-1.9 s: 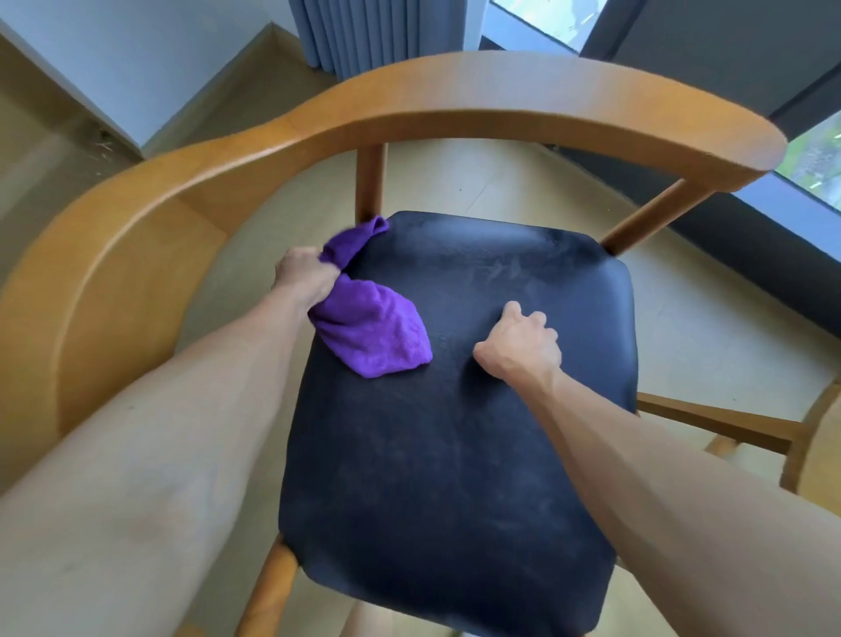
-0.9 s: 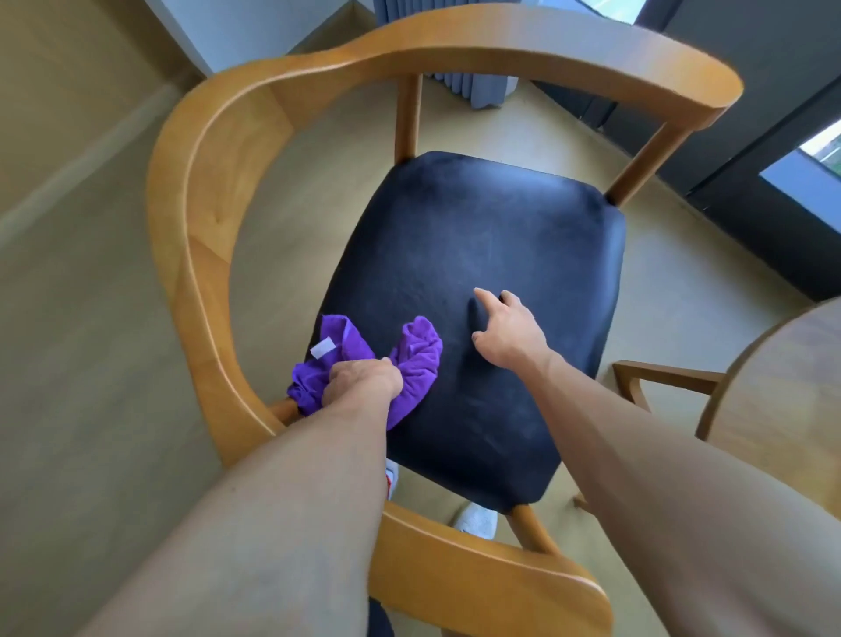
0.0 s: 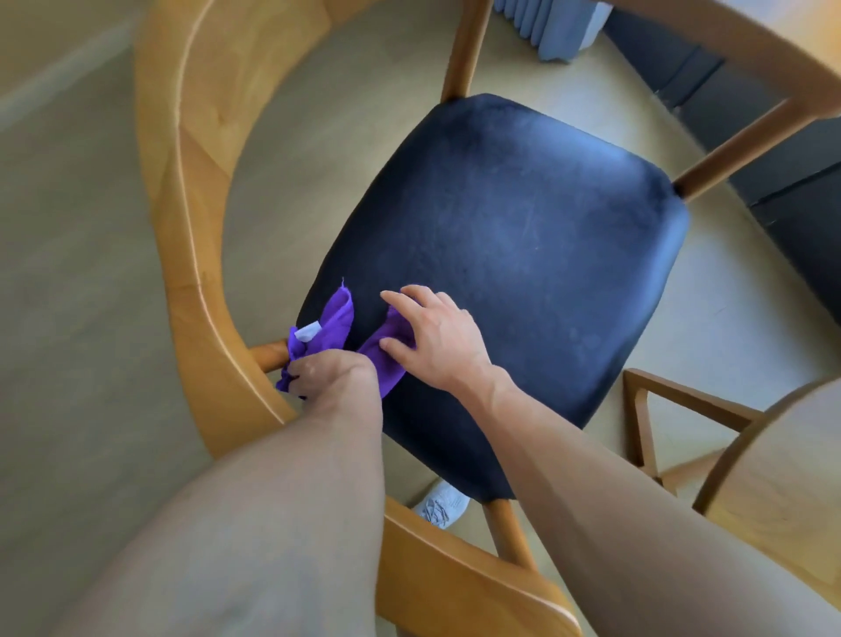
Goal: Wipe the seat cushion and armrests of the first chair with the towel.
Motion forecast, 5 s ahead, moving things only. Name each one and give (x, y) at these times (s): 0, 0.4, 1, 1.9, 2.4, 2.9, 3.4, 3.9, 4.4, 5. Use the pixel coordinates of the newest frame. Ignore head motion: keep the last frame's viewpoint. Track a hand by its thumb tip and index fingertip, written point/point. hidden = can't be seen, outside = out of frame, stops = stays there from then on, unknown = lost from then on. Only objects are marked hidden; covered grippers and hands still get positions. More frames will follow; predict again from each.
purple towel: (350, 344) (385, 329) (445, 304) (411, 252) (497, 304) (482, 292) (670, 28) outside (819, 87) outside
right hand: (385, 336)/(387, 290) (416, 315)/(416, 281) (486, 272)/(473, 259) (572, 301)/(576, 274) (589, 289)/(590, 276) (549, 269)/(549, 267) (689, 37)/(762, 46) outside outside outside

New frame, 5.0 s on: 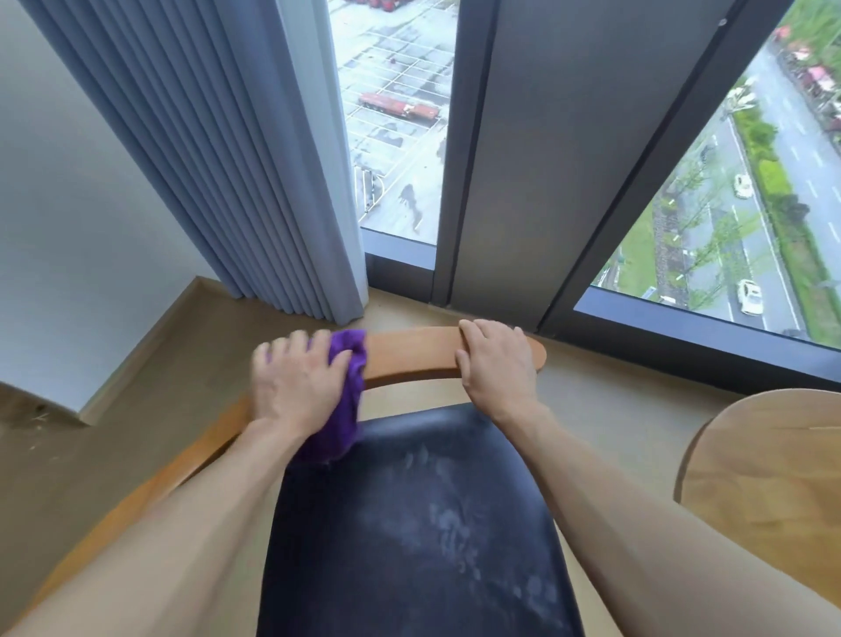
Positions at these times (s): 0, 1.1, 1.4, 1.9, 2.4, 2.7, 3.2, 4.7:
purple towel: (334, 391) (271, 424) (260, 452) (222, 472) (280, 423) (345, 390) (368, 378) (401, 374)
left hand: (339, 352)/(320, 355) (259, 385)/(239, 402) (260, 376)/(237, 395) (227, 422)/(211, 430) (298, 360)/(283, 372) (384, 382)/(374, 327) (395, 386)/(392, 319) (281, 423)/(279, 384)
right hand: (459, 349)/(463, 331) (452, 381)/(449, 348) (435, 383)/(434, 339) (361, 391)/(357, 350) (363, 388)/(360, 352) (432, 383)/(433, 334) (466, 367)/(467, 314) (413, 390)/(395, 333)

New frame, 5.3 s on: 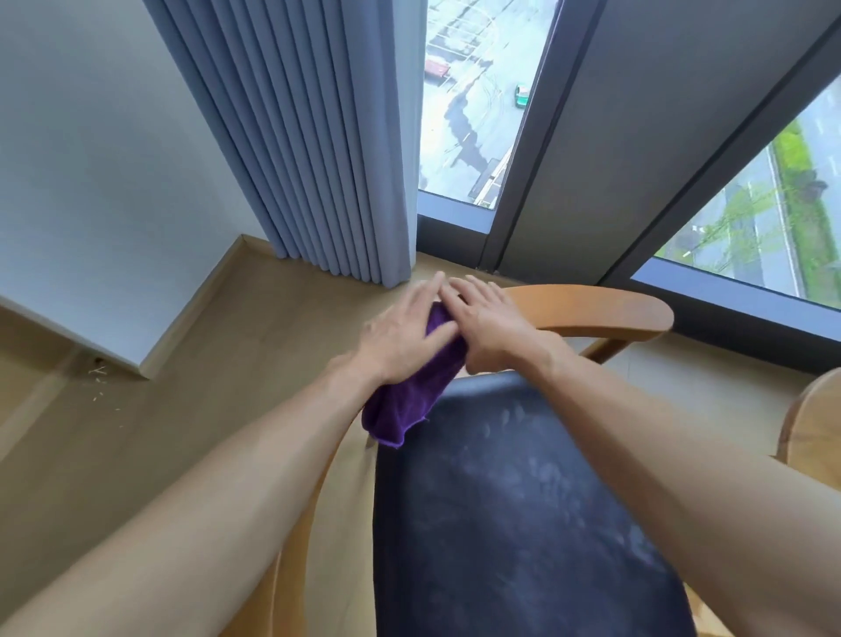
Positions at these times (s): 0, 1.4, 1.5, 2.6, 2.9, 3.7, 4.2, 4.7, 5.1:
purple towel: (418, 374) outside outside (246, 624) outside outside outside outside outside
left hand: (456, 328)/(441, 269) outside outside outside/(290, 587) outside outside outside outside outside
right hand: (461, 358)/(440, 277) outside/(334, 635) outside outside outside outside outside outside outside

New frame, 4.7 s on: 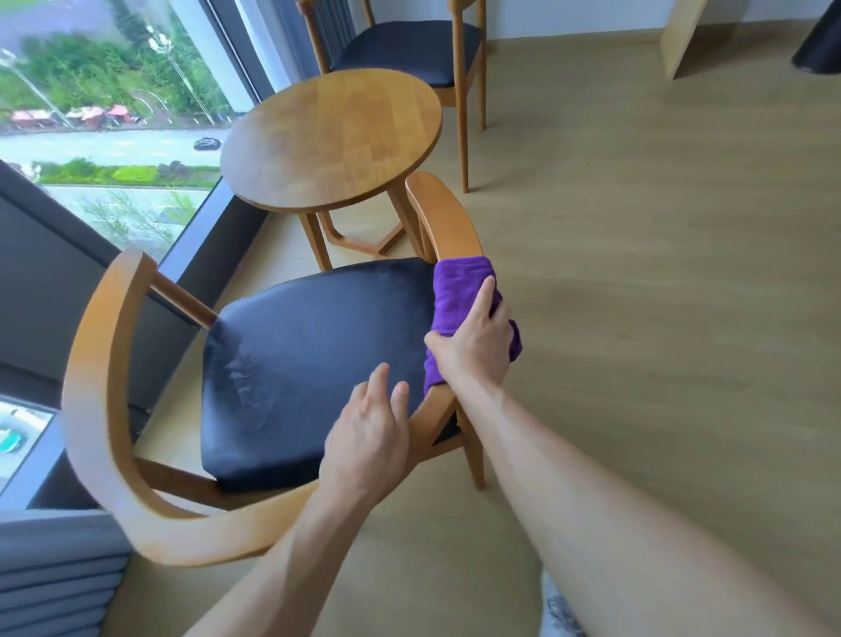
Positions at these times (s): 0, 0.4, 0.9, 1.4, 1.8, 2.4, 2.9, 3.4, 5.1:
purple towel: (467, 313) (452, 249) (455, 273) (448, 240) (453, 258) (416, 191) (446, 242) (453, 249) (447, 370)
left hand: (397, 383)/(386, 362) (425, 394)/(412, 362) (445, 338)/(446, 348) (432, 273)/(416, 261) (417, 235)/(431, 234) (411, 189)/(394, 184) (449, 271)/(442, 251) (453, 248)/(436, 234) (434, 383)/(429, 394)
right hand: (431, 332)/(495, 280) (429, 264)/(465, 205) (437, 294)/(480, 244) (429, 241)/(468, 200) (444, 263)/(474, 253) (418, 186)/(416, 167) (452, 260)/(472, 220) (470, 257)/(479, 229) (451, 385)/(486, 361)

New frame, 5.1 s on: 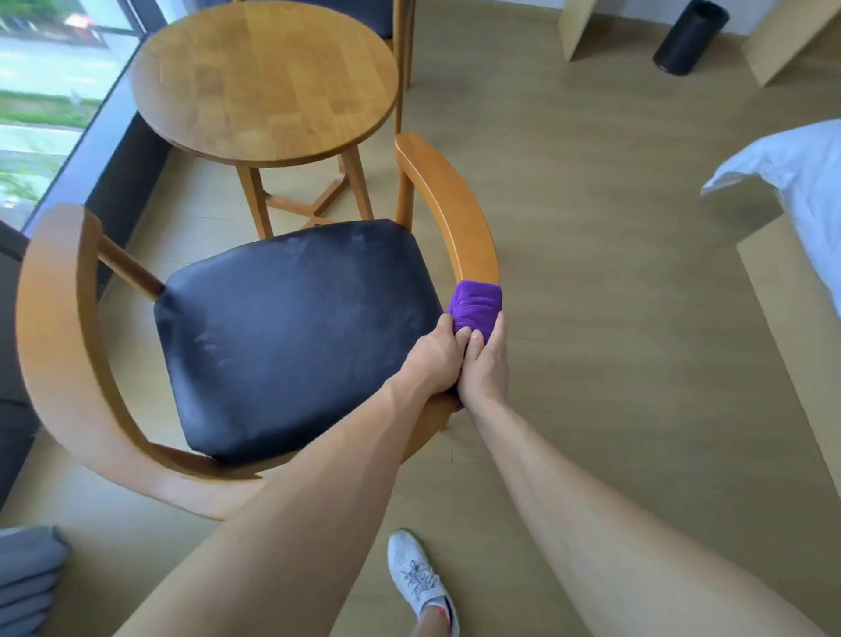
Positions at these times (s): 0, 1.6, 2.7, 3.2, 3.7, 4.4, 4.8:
purple towel: (473, 319) (70, 418) (76, 267) (78, 256) (76, 370) (189, 480) (156, 499)
left hand: (468, 330)/(456, 341) (93, 393)/(142, 377) (44, 211)/(58, 237) (39, 207)/(47, 237) (25, 331)/(57, 350) (149, 470)/(195, 478) (81, 473)/(131, 472)
right hand: (480, 331)/(503, 309) (36, 416)/(27, 435) (75, 207)/(113, 236) (74, 207)/(112, 226) (53, 319)/(101, 324) (148, 461)/(182, 470) (80, 475)/(118, 474)

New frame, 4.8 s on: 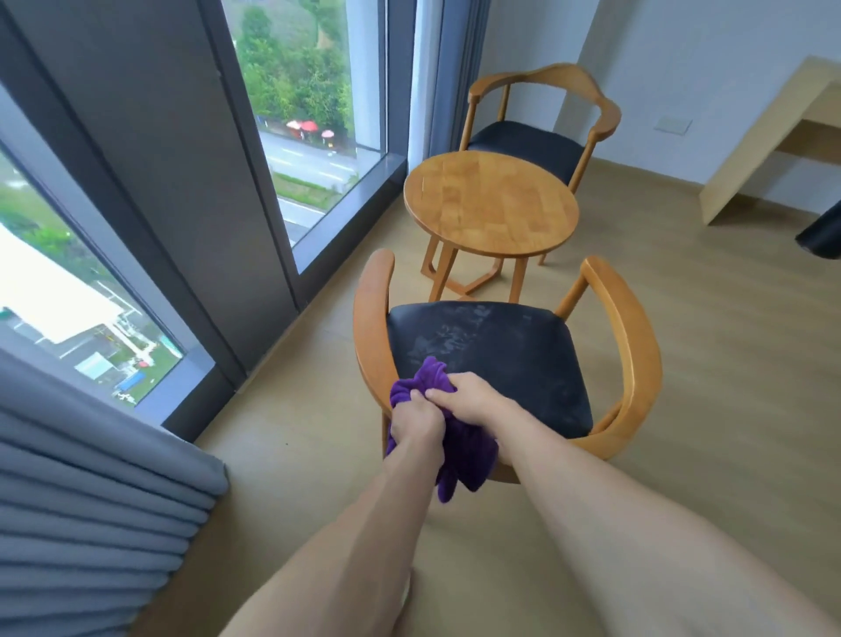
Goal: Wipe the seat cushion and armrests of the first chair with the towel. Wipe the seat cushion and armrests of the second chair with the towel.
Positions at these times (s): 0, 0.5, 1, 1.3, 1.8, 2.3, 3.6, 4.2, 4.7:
purple towel: (444, 423) (628, 227) outside outside (803, 35) (723, 16) (527, 137) (505, 142) (522, 137)
left hand: (414, 392)/(420, 407) (640, 143)/(617, 165) outside outside outside outside (527, 139)/(517, 139) (503, 134)/(490, 134) (526, 139)/(524, 134)
right hand: (425, 390)/(430, 400) (649, 149)/(645, 157) outside outside (837, 7)/(777, 49) outside/(716, 0) (543, 136)/(537, 130) (531, 133)/(526, 130) (535, 125)/(530, 121)

